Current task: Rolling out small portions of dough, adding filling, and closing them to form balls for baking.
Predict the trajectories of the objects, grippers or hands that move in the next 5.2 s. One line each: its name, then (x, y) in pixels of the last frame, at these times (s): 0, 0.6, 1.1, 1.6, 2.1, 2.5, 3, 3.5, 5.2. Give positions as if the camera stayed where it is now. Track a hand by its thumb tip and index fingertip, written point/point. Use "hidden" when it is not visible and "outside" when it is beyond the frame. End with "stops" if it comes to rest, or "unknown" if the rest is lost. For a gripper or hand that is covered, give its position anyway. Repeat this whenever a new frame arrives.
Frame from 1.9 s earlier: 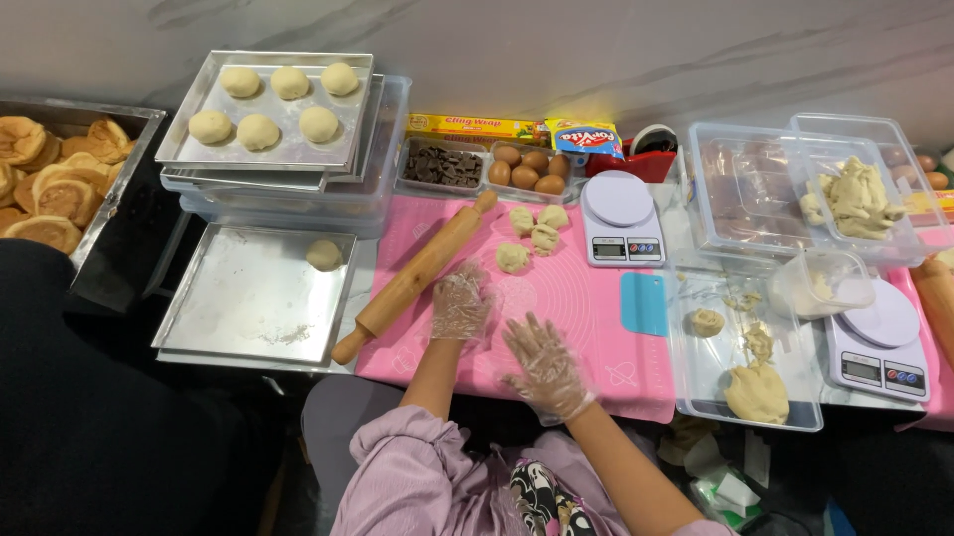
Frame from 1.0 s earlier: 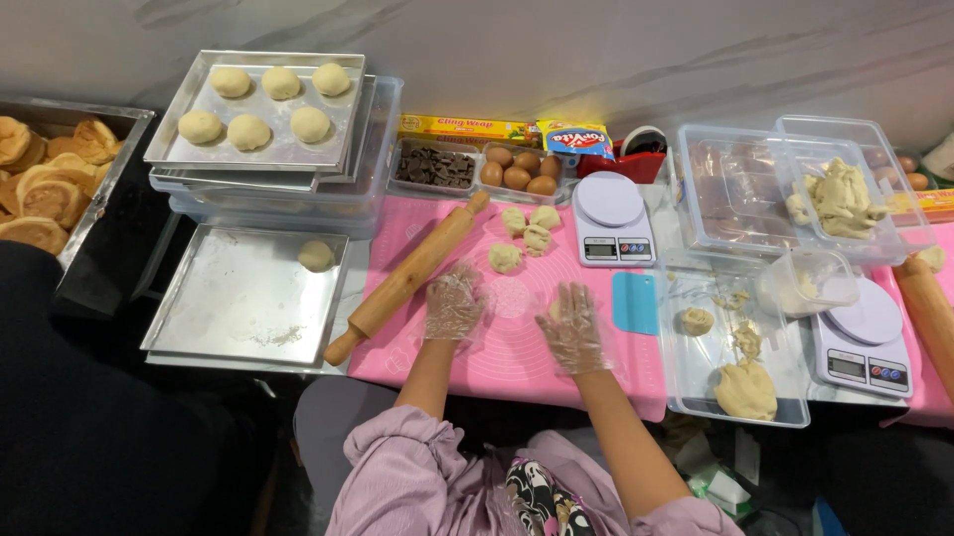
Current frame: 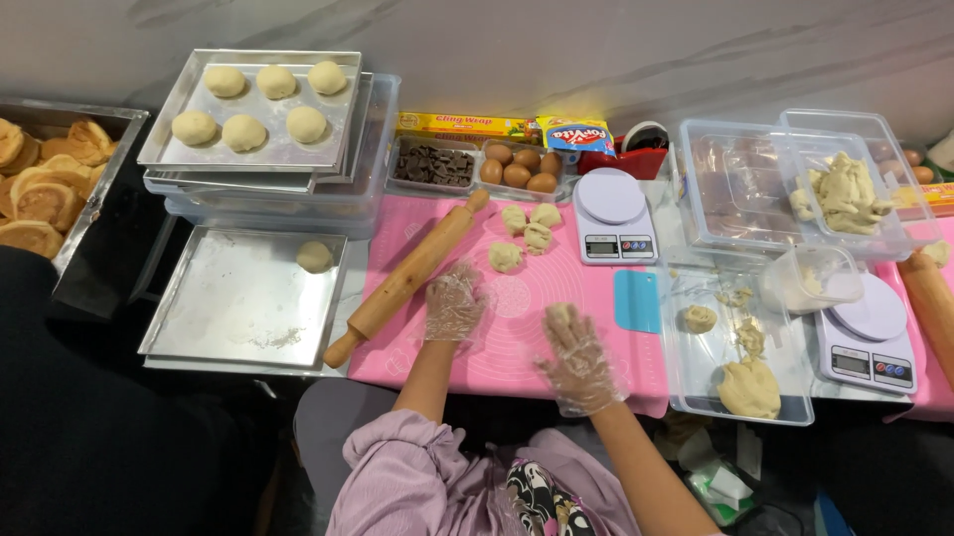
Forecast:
left hand: (484, 293)/(477, 273) (485, 295)/(478, 276) (486, 293)/(478, 275) (486, 293)/(477, 276) (487, 292)/(479, 277) (487, 293)/(479, 277) (485, 297)/(478, 278) (487, 295)/(480, 279) (463, 227)/(452, 230)
right hand: (527, 358)/(541, 316) (517, 327)/(518, 295) (520, 319)/(538, 291) (521, 330)/(537, 303) (531, 341)/(548, 297) (537, 340)/(533, 322) (528, 328)/(544, 299) (520, 362)/(538, 318) (565, 320)/(588, 295)

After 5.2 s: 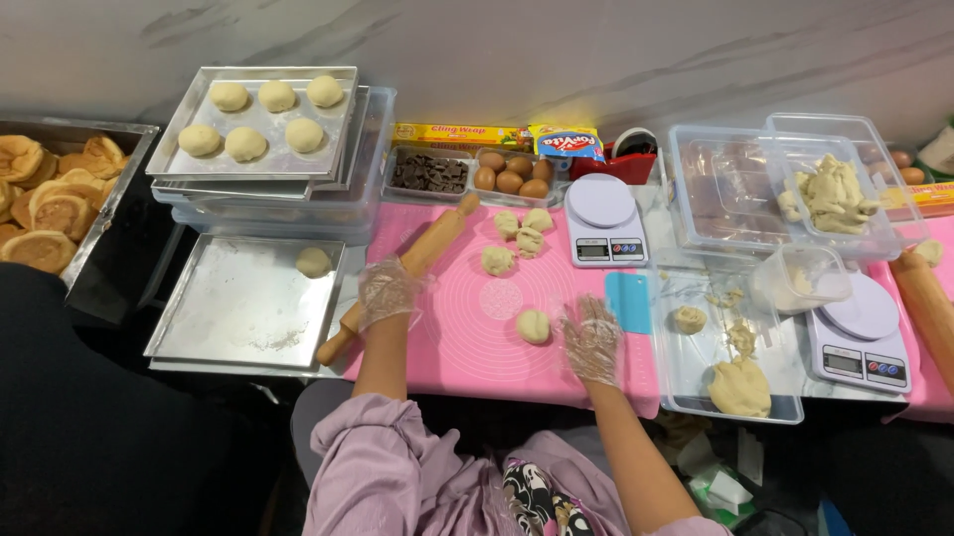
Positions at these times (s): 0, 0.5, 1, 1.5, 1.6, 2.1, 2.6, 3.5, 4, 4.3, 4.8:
wooden rolling pin: (398, 278) (472, 283) (519, 326) (517, 312) (518, 310) (517, 322) (515, 327) (515, 311) stops
left hand: (453, 230)/(444, 233) (476, 309)/(465, 291) (531, 348)/(511, 321) (512, 289)/(502, 295) (514, 288)/(501, 294) (515, 302)/(499, 309) (517, 312)/(497, 311) (520, 297)/(503, 302) (520, 318)/(507, 310) (511, 291)/(500, 293) (517, 307)/(503, 305)
right hand: (557, 320)/(579, 296) (604, 307)/(622, 291) (572, 294)/(583, 291) (566, 287)/(574, 302) (567, 286)/(574, 298) (571, 318)/(580, 315) (566, 327)/(573, 320) (582, 303)/(585, 306) (562, 331)/(577, 322) (580, 290)/(589, 298) (584, 300)/(584, 304)

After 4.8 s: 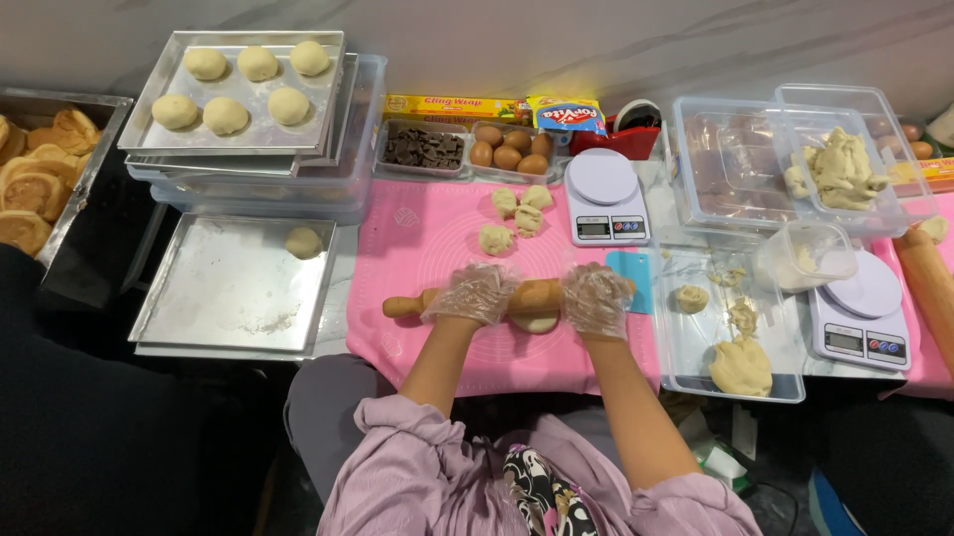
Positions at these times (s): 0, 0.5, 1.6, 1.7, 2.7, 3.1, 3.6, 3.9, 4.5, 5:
wooden rolling pin: (510, 298) (513, 303) (466, 254) (473, 260) (511, 298) (507, 280) (509, 298) (508, 306) (510, 306) (507, 288)
small portion of dough: (534, 310) (534, 310) (543, 279) (535, 308) stops
left hand: (513, 289)/(498, 287) (514, 334)/(496, 300) (470, 275)/(457, 255) (477, 280)/(464, 261) (501, 268)/(491, 275) (500, 240)/(490, 246) (504, 273)/(488, 285) (506, 285)/(485, 293) (511, 280)/(489, 281) (498, 253)/(487, 252)
right hand: (581, 281)/(580, 285) (592, 293)/(604, 294) (566, 279)/(533, 262) (511, 324)/(516, 308) (568, 269)/(582, 281) (566, 243)/(572, 250) (566, 270)/(579, 280) (563, 294)/(575, 295) (581, 294)/(589, 298) (560, 251)/(571, 265)

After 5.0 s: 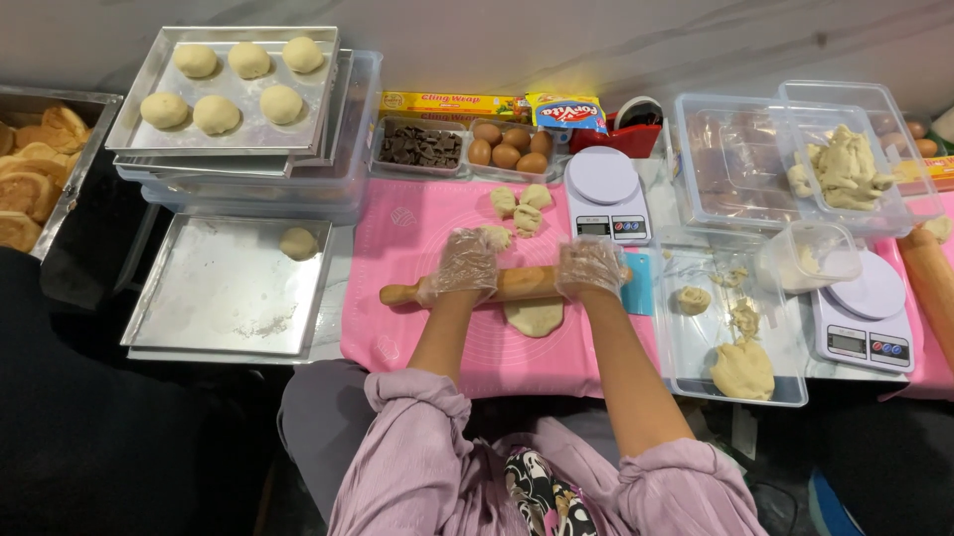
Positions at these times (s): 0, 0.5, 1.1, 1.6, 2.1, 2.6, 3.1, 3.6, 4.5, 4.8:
wooden rolling pin: (505, 284) (505, 295) (507, 308) (457, 255) (460, 252) (483, 274) (501, 291) stops
small portion of dough: (534, 308) (534, 308) (534, 308) (529, 302) (547, 289) (529, 308) stops
left hand: (496, 249)/(485, 247) (505, 273)/(490, 277) (510, 343)/(491, 313) (460, 281)/(447, 263) (465, 274)/(447, 254) (490, 301)/(470, 279) (498, 291)/(488, 287) (502, 277)/(484, 285) (509, 276)/(491, 268) (496, 269)/(480, 273)
right hand: (559, 246)/(570, 260) (577, 266)/(589, 277) (578, 303)/(586, 294) (534, 288)/(546, 269) (552, 266)/(561, 264) (575, 284)/(582, 275) (559, 265)/(567, 264) (561, 284)/(574, 284) (609, 279)/(609, 286) (553, 276)/(564, 274)

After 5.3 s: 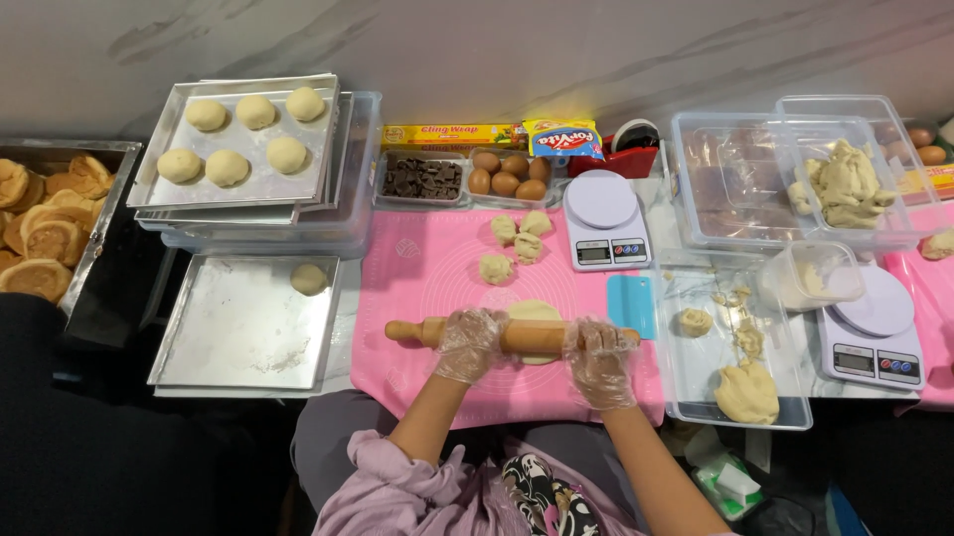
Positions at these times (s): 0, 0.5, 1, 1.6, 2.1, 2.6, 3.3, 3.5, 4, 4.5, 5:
wooden rolling pin: (513, 335) (470, 272) (453, 273) (484, 305) (505, 335) (503, 311) (506, 338) (509, 339) (497, 322) (487, 291) (478, 284)
left hand: (507, 365)/(499, 329) (482, 299)/(462, 283) (470, 298)/(457, 283) (487, 330)/(479, 306) (502, 355)/(488, 329) (484, 278)/(476, 290) (492, 320)/(476, 313) (504, 327)/(480, 314) (496, 329)/(477, 317) (484, 313)/(470, 305) (479, 308)/(460, 301)
right hand: (564, 340)/(572, 323) (540, 328)/(549, 309) (546, 324)/(546, 316) (582, 318)/(577, 302) (562, 324)/(563, 305) (553, 283)/(558, 269) (573, 341)/(576, 325) (572, 360)/(574, 340) (596, 286)/(588, 289) (562, 303)/(555, 301) (521, 314)/(533, 321)

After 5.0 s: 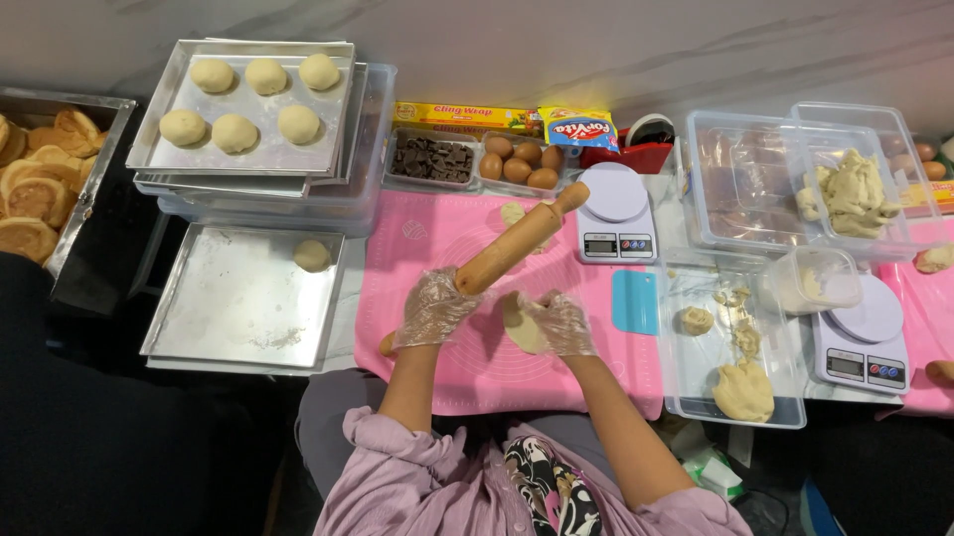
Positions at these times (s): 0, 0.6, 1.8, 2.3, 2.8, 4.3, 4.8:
wooden rolling pin: (484, 270) (490, 275) (505, 296) (514, 318) (507, 313) (469, 282) (470, 271)
small portion of dough: (526, 322) (533, 318) (531, 315) (531, 315) (531, 315) (524, 316) (545, 301)
left hand: (485, 295)/(464, 286) (491, 300)/(471, 287) (478, 284)/(467, 298) (487, 293)/(470, 298) (469, 282)/(456, 288) (457, 299)/(443, 296) (462, 294)/(445, 286)
right hand: (524, 302)/(535, 309) (519, 335)/(520, 313) (562, 275)/(572, 265) (558, 325)/(572, 311) (608, 305)/(601, 314) (515, 298)/(528, 299) (546, 287)/(553, 284)

